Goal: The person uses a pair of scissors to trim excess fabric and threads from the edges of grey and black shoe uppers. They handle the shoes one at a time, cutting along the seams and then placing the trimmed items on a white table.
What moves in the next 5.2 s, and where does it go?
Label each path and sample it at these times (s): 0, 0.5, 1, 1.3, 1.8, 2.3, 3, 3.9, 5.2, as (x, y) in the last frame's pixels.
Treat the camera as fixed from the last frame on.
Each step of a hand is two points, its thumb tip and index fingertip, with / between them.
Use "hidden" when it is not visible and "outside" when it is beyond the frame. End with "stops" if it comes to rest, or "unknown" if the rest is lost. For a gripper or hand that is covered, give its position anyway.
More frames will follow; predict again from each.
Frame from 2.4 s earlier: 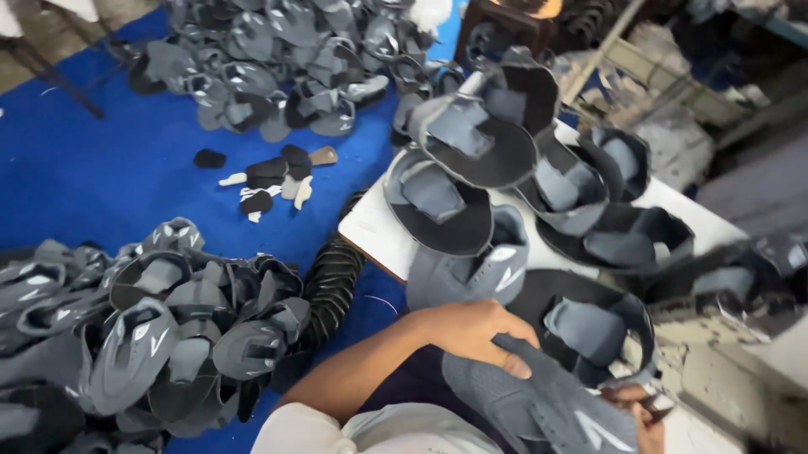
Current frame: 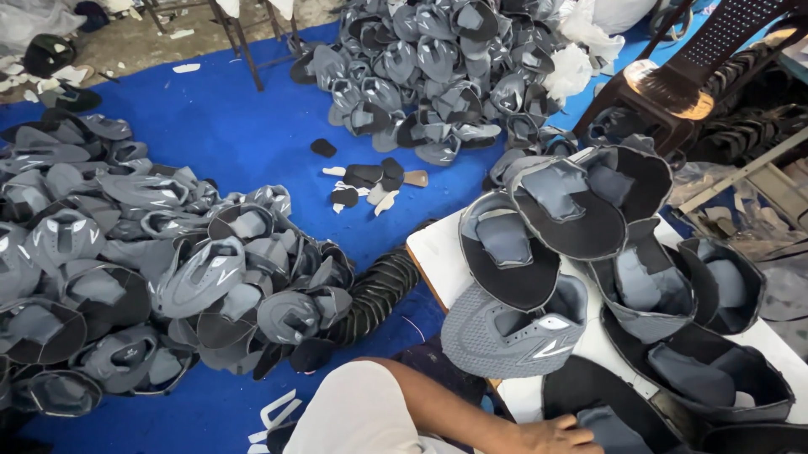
grey shoe upper with black lining: (609, 414) (611, 416) (672, 422) (592, 384) (582, 389) (615, 378) (594, 372) (603, 361) (565, 378)
red-handled thread snips: hidden hidden hidden hidden outside outside (604, 450) (591, 407) (596, 398)
left hand: outside outside (597, 453)/(615, 422) (568, 392)/(579, 393) outside (589, 397)/(597, 396) (590, 410)/(595, 407) (591, 398)/(599, 406) (604, 386)/(596, 380)

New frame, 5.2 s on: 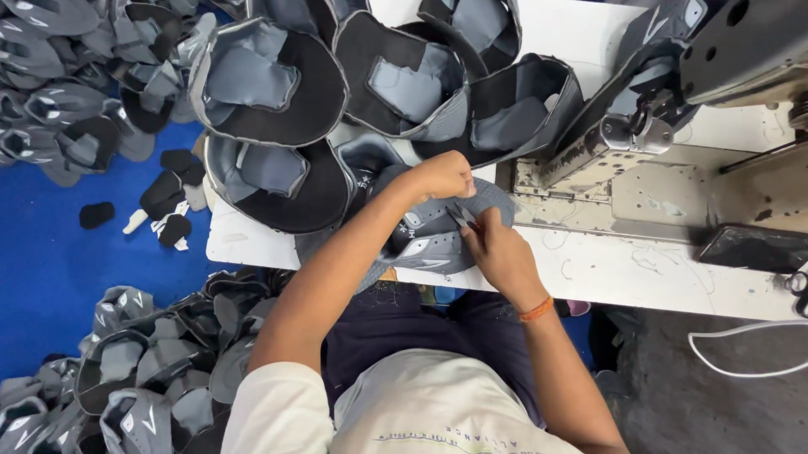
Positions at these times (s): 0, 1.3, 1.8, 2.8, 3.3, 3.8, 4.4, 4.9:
grey shoe upper with black lining: (439, 224) (454, 219) (462, 236) (461, 243) (461, 241) (463, 239) (465, 235) (460, 227)
red-handled thread snips: (467, 221) (502, 230) (494, 242) (484, 234) (485, 231) (485, 228) (483, 220) (497, 227)
left hand: (474, 193)/(467, 193) (497, 274)/(516, 247) (495, 198)/(490, 202) (475, 204)/(456, 197) (470, 196)/(473, 194) (473, 197)/(474, 197) (474, 198)/(472, 197) (429, 152)/(423, 130)
right hand: (465, 230)/(484, 225) (495, 245)/(510, 233) (487, 258)/(508, 247) (482, 249)/(499, 245) (481, 244)/(502, 240) (481, 241)/(502, 237) (483, 234)/(500, 232) (482, 240)/(504, 231)

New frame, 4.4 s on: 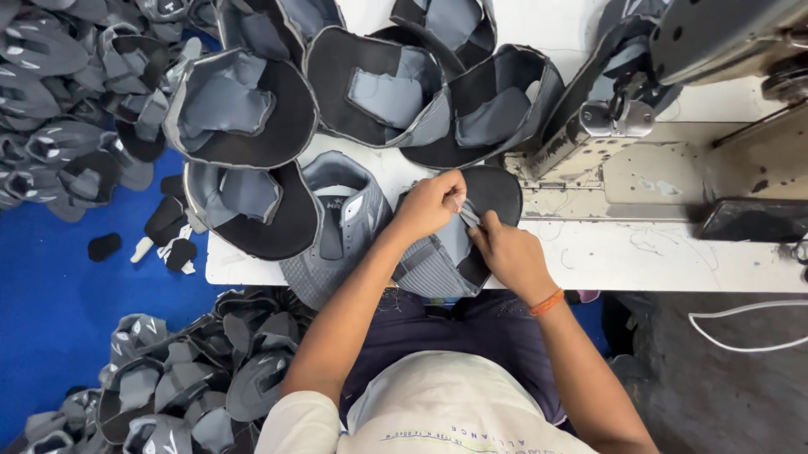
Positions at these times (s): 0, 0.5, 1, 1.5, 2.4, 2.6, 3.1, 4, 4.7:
grey shoe upper with black lining: (454, 235) (448, 227) (453, 233) (449, 237) (465, 204) (481, 202) (489, 209) (471, 272) (447, 264)
red-handled thread snips: (471, 218) (485, 224) (489, 224) (486, 225) (440, 224) (437, 223) (450, 220) hidden (542, 261)
left hand: (460, 197)/(458, 196) (408, 155)/(399, 135) (430, 188)/(430, 185) (421, 196)/(411, 190) (405, 190)/(408, 188) (413, 204)/(419, 197) (348, 192)/(350, 184) (415, 255)/(454, 250) (375, 284)/(383, 280)
right hand: (471, 232)/(489, 229) (471, 238)/(493, 227) (476, 236)/(497, 228) (479, 236)/(495, 229) (435, 239)/(454, 220) (427, 236)/(444, 218) (448, 239)/(451, 234) (543, 316)/(495, 264) (510, 277)/(516, 255)

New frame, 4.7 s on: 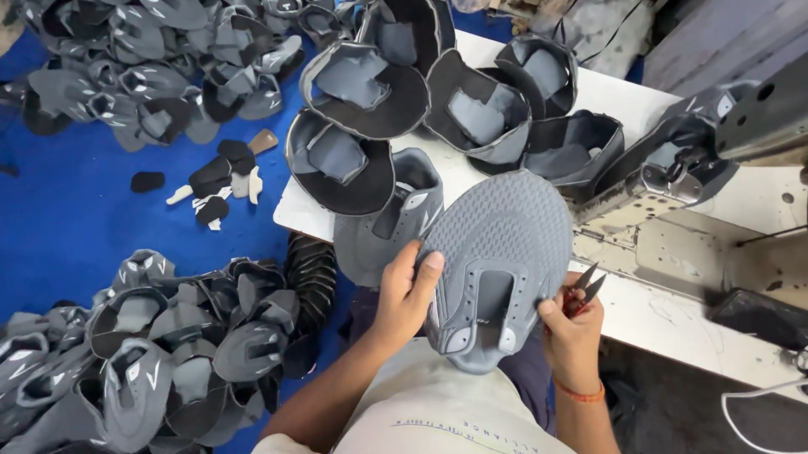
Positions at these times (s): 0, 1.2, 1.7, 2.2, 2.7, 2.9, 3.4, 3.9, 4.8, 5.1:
grey shoe upper with black lining: (497, 267) (483, 268) (502, 270) (451, 205) hidden hidden hidden hidden hidden hidden
grey mesh shoe upper with white logo: (385, 224) (385, 224) (385, 224) (385, 224) (375, 224) (384, 225) (481, 252) (481, 262) (491, 259) (492, 259)
red-handled thread snips: (581, 293) (611, 271) (612, 287) (618, 284) (513, 294) (514, 290) (533, 281) (566, 263) (502, 304) (493, 297)
left hand: (438, 258)/(439, 262) (442, 245)/(444, 234) (457, 245)/(459, 237) (438, 177)/(425, 167) (410, 246)/(398, 210) (413, 239)/(394, 201) (490, 283)/(495, 267) (474, 285)/(466, 281) (479, 298)/(463, 283) (468, 286)/(462, 284)
right hand: (547, 299)/(556, 283) (588, 255)/(578, 258) (596, 277)/(595, 266) (596, 275)/(585, 276) (499, 293)/(492, 297) (496, 287)/(491, 288) (515, 277)/(530, 258) (541, 257)/(567, 244) (493, 315)/(512, 299) (491, 311)/(507, 296)

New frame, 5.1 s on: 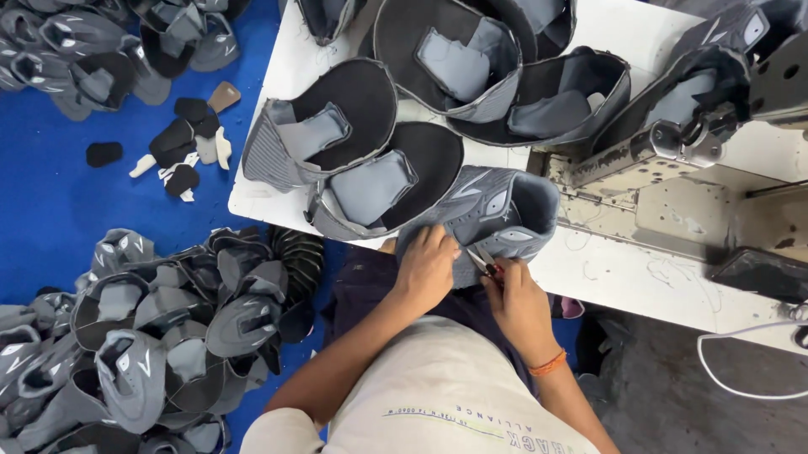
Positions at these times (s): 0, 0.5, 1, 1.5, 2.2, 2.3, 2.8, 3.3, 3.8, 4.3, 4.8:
grey mesh shoe upper with white logo: (482, 223) (483, 222) (487, 219) (480, 221) (484, 208) (485, 214) (482, 207) (489, 178) (475, 190) (476, 195) (471, 198)
red-handled thread snips: (485, 265) (476, 261) (481, 255) (470, 255) (468, 246) (470, 244) (472, 231) (472, 208) (492, 220) (522, 222) (528, 221)
left hand: (458, 254)/(451, 252) (448, 258)/(451, 253) (426, 240)/(435, 229) (434, 236)/(433, 224) (442, 227)/(443, 216) (447, 224)/(447, 213) (446, 231)/(440, 212) (445, 202)/(438, 197) (413, 231)/(412, 229) (436, 263)/(442, 234) (424, 284)/(430, 283)
right hand: (484, 280)/(500, 264) (473, 273)/(490, 264) (476, 266)/(492, 255) (465, 268)/(484, 252) (463, 254)/(481, 243) (466, 255)/(483, 241) (468, 242)/(487, 229) (467, 216)/(480, 212) (477, 226)/(505, 213) (508, 221)/(522, 213) (515, 222)/(525, 211)

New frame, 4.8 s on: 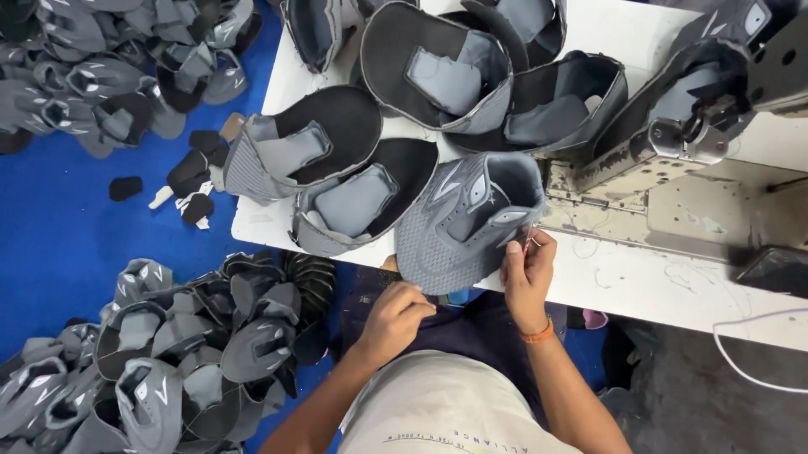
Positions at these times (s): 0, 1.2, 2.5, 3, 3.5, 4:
grey mesh shoe upper with white logo: (470, 221) (481, 243) (492, 273) (477, 269) stops
red-handled thread snips: (526, 242) (570, 224) (603, 252) (571, 282) (553, 277) (554, 276)
left hand: (424, 310)/(429, 309) (471, 246)/(433, 183) (470, 273)/(442, 194) (465, 281)/(433, 203) (465, 289)/(435, 208) (465, 291)/(435, 210)
right hand: (513, 244)/(523, 233) (543, 223)/(548, 218) (572, 246)/(584, 237) (538, 267)/(557, 262) (512, 277)/(523, 254) (510, 278)/(521, 259)

